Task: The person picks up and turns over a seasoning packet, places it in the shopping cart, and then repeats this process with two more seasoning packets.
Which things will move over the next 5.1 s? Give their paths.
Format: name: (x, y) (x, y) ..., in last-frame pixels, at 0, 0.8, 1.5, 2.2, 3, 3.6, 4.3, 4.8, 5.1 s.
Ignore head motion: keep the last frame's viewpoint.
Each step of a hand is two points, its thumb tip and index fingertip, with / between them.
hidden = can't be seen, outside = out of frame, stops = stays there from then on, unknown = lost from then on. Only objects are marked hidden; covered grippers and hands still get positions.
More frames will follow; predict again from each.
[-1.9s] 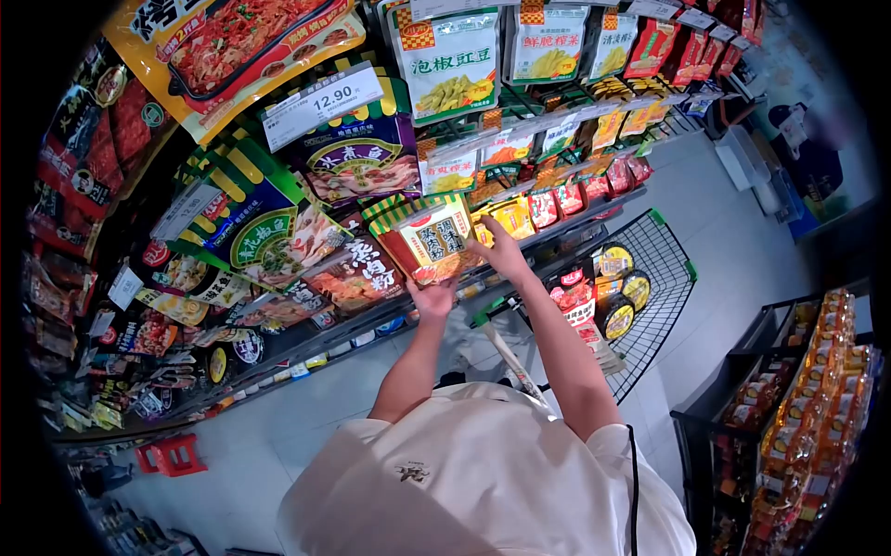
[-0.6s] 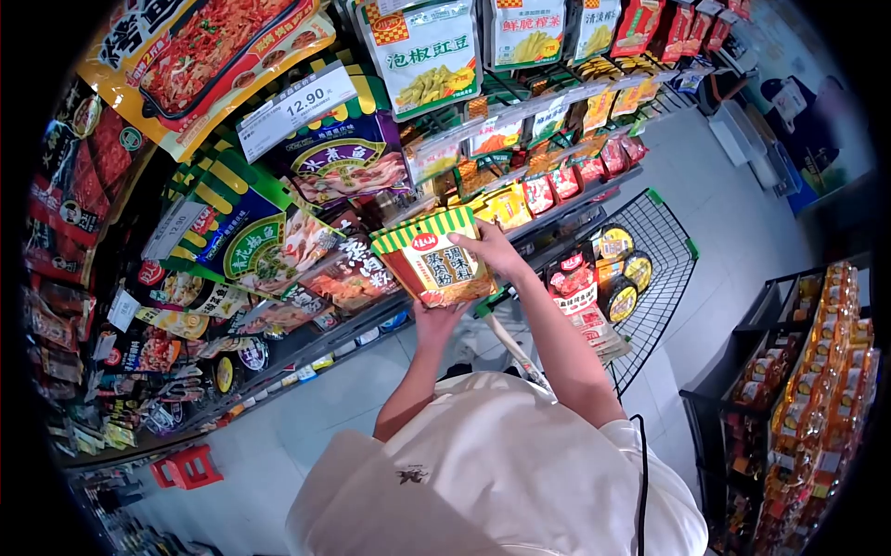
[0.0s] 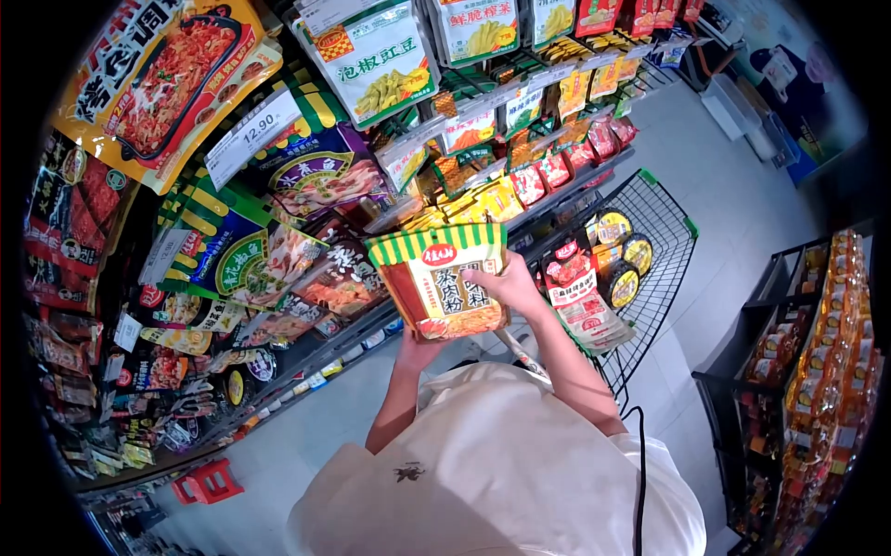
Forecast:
red and gold seasoning packet: (444, 282) (561, 259) (600, 235) (593, 232) (535, 276) (581, 228) (476, 265) (475, 266) (481, 258)
red and gold seasoning packet: hidden hidden hidden hidden hidden (645, 245) (622, 254) (619, 254) (612, 244)
left hand: (405, 318)/(435, 300) (509, 237)/(513, 217) (544, 203)/(563, 199) (522, 215)/(525, 198) (551, 232)/(582, 238) (514, 203)/(536, 193) (502, 227)/(527, 230) (488, 230)/(534, 237) (509, 218)/(544, 219)
right hand: (465, 274)/(467, 256) (598, 261)/(599, 237) (619, 315)/(615, 277) (640, 304)/(648, 292) (543, 363)/(554, 351) (611, 336)/(613, 300) (640, 320)/(632, 298) (639, 320)/(632, 298) (620, 325)/(622, 299)

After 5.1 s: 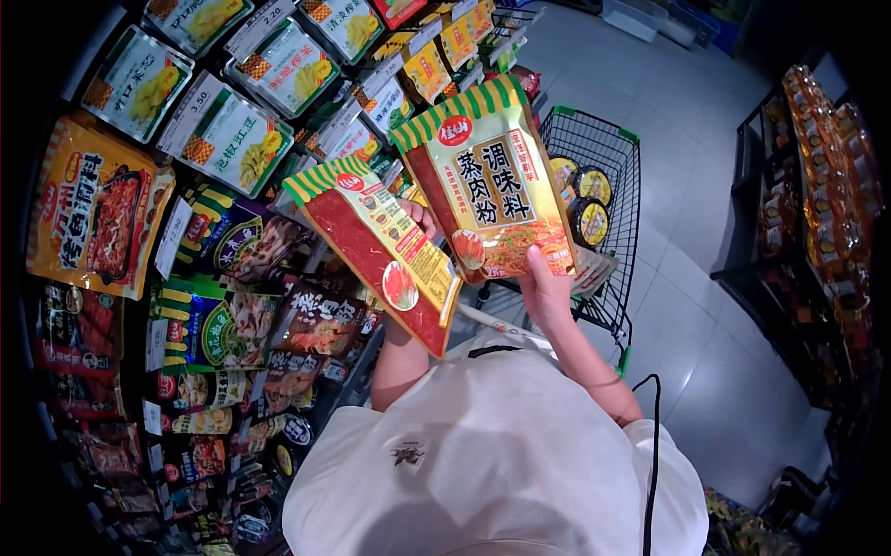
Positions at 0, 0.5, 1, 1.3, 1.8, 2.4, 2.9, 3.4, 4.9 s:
red and gold seasoning packet: (381, 250) (394, 256) (390, 255) (420, 236) (499, 198) (505, 226) (541, 259) (599, 215) hidden
red and gold seasoning packet: (486, 181) (384, 283) (378, 280) (442, 221) (512, 203) (528, 215) (565, 243) hidden hidden
shopping cart with green trim: (582, 222) (582, 222) (582, 222) (582, 222) (582, 222) (582, 222) (582, 222) (698, 199) (666, 189)
left hand: (388, 207)/(422, 193) (409, 209)/(431, 206) (405, 213)/(431, 206) (398, 222)/(419, 206) (450, 203)/(430, 187) (451, 197)/(453, 174) (542, 218)/(537, 230) (616, 197)/(601, 198) (609, 235)/(604, 234)
right hand: (530, 250)/(531, 226) (445, 364)/(418, 298) (444, 341)/(432, 286) (476, 317)/(509, 227) (558, 232)/(538, 223) (570, 241)/(548, 233) (600, 256)/(579, 251) (620, 291)/(625, 279) (616, 297)/(618, 289)

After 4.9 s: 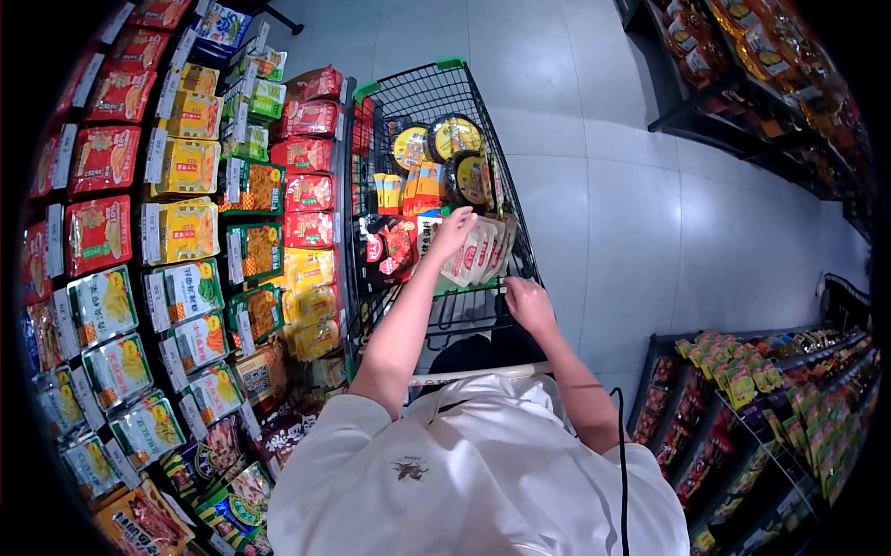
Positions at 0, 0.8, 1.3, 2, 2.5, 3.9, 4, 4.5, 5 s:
shopping cart with green trim: (439, 215) (408, 262) (381, 322) (370, 356) (358, 385) (338, 433) (336, 444) (315, 526) (315, 526)
left hand: (474, 215)/(472, 210) (377, 362)/(374, 355) (376, 396)/(373, 390) (378, 402)/(373, 400) (377, 411)/(369, 409) (317, 478)/(313, 469) (296, 510)/(289, 503) (244, 539)/(240, 534) (232, 534)/(233, 527)
right hand: (511, 292)/(508, 281) (443, 330)/(447, 324) (424, 340)/(426, 335) (422, 344)/(421, 337) (416, 353)/(423, 344) (400, 380)/(397, 367) (396, 383)/(392, 370) (370, 421)/(357, 409) (367, 444)/(356, 433)

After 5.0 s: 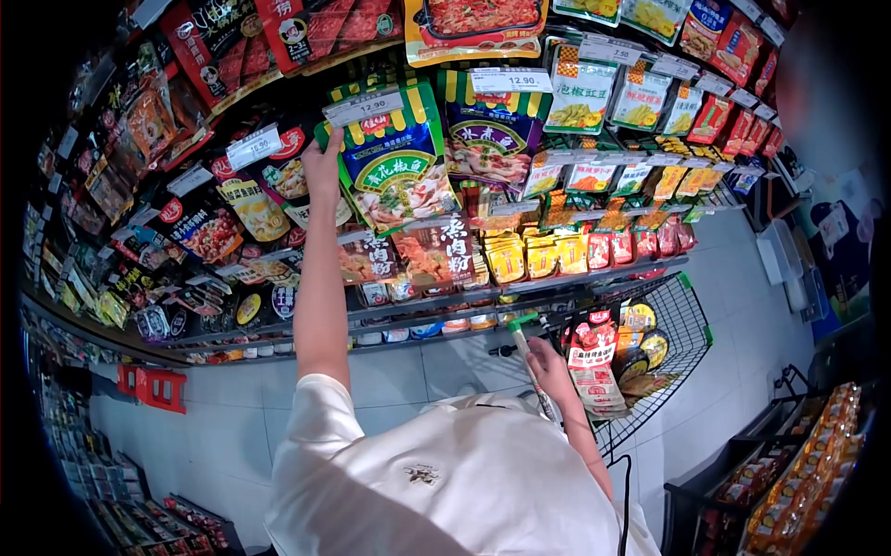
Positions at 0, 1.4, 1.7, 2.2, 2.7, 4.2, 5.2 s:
green fish seasoning packet: (390, 160) (388, 158) (388, 160) (388, 163) (391, 174) (361, 239) (529, 242)
left hand: (337, 129)/(340, 134) (343, 157)/(321, 141) (347, 170)/(326, 157) (334, 148)/(327, 141) (328, 145)/(334, 142) (286, 221)/(287, 210) (479, 199)/(489, 202)
right hand: (529, 356)/(532, 342) (420, 160)/(441, 139) (411, 168)/(438, 141) (410, 166)/(436, 148) (413, 173)/(434, 156) (404, 288)/(419, 233) (560, 320)/(573, 291)

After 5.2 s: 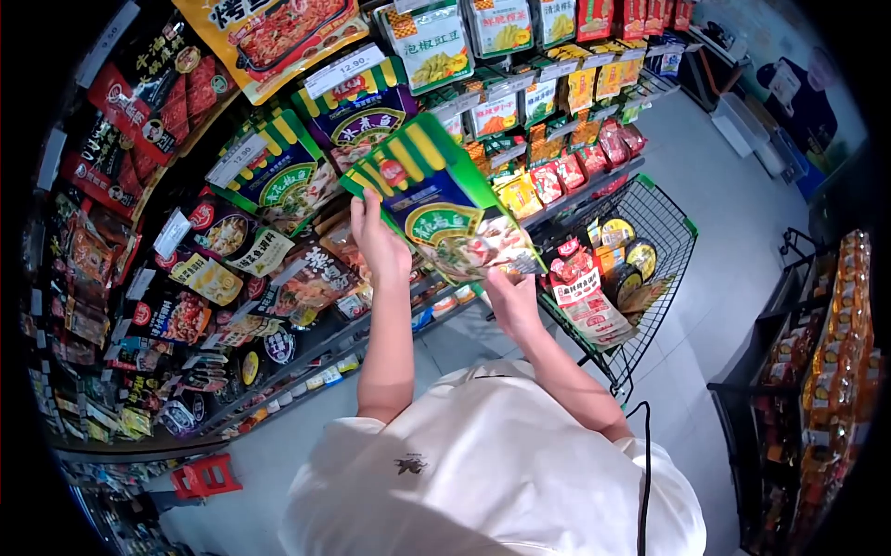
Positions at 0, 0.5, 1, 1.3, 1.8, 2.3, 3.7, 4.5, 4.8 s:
green fish seasoning packet: (440, 206) (435, 248) (525, 212) (553, 214) (511, 253) (537, 251) (646, 207) (602, 220) (608, 226)
shopping cart with green trim: (607, 278) (607, 278) (607, 278) (607, 278) (607, 278) (607, 278) (620, 277) (624, 273) (627, 274)
left hand: (365, 189)/(376, 188) (430, 167)/(443, 158) (484, 146)/(491, 141) (517, 149)/(522, 143) (496, 191)/(507, 196) (556, 176)/(564, 176) (652, 195)/(646, 197) (597, 219)/(589, 215) (602, 229)/(600, 216)
right hand: (490, 271)/(500, 236) (485, 314)/(473, 310) (545, 298)/(554, 268) (598, 279)/(586, 256) (578, 309)/(588, 282) (596, 300)/(601, 278) (622, 336)/(627, 332) (616, 343)/(621, 338) (613, 344)/(614, 342)

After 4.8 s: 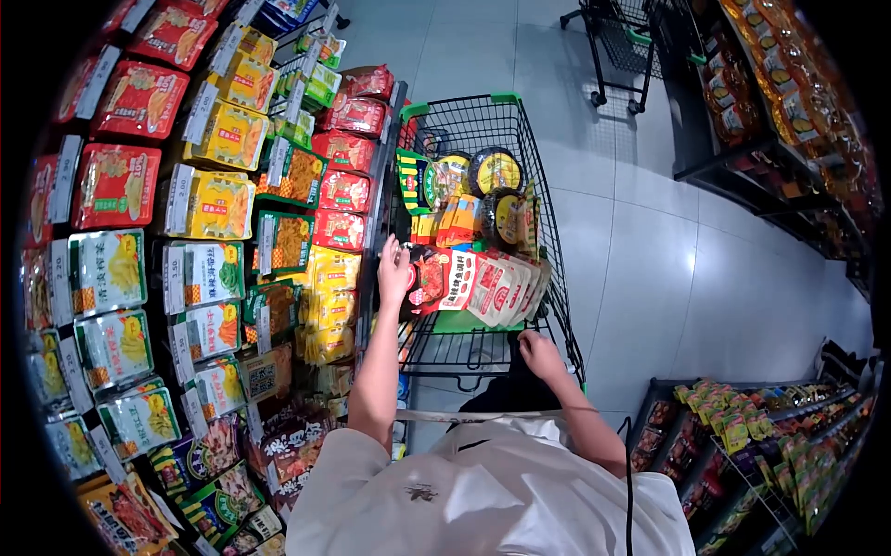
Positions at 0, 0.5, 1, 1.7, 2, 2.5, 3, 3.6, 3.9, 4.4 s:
purple fish seasoning packet: (199, 457) (199, 457) (199, 457) (199, 457) (199, 457) (199, 457) (199, 457) (197, 437) (199, 436) (205, 460)
shopping cart with green trim: (475, 252) (465, 282) (458, 306) (436, 339) (431, 339) (436, 335) (434, 337) (378, 437) stops
left hand: (405, 249)/(392, 234) (375, 389)/(367, 381) (377, 381)/(375, 381) (381, 394)/(370, 394) (380, 398)/(368, 398) (378, 397)/(367, 398) (330, 443)/(330, 433) (225, 455)/(226, 439) (228, 459)/(232, 438) (240, 480)/(240, 462)
right hand: (522, 344)/(522, 336) (518, 349)/(517, 343) (514, 360)/(519, 355) (515, 375)/(521, 373) (515, 374)/(521, 372) (507, 372)/(515, 366) (482, 376)/(484, 367) (348, 444)/(339, 436) (343, 450)/(335, 441) (306, 479)/(295, 465)

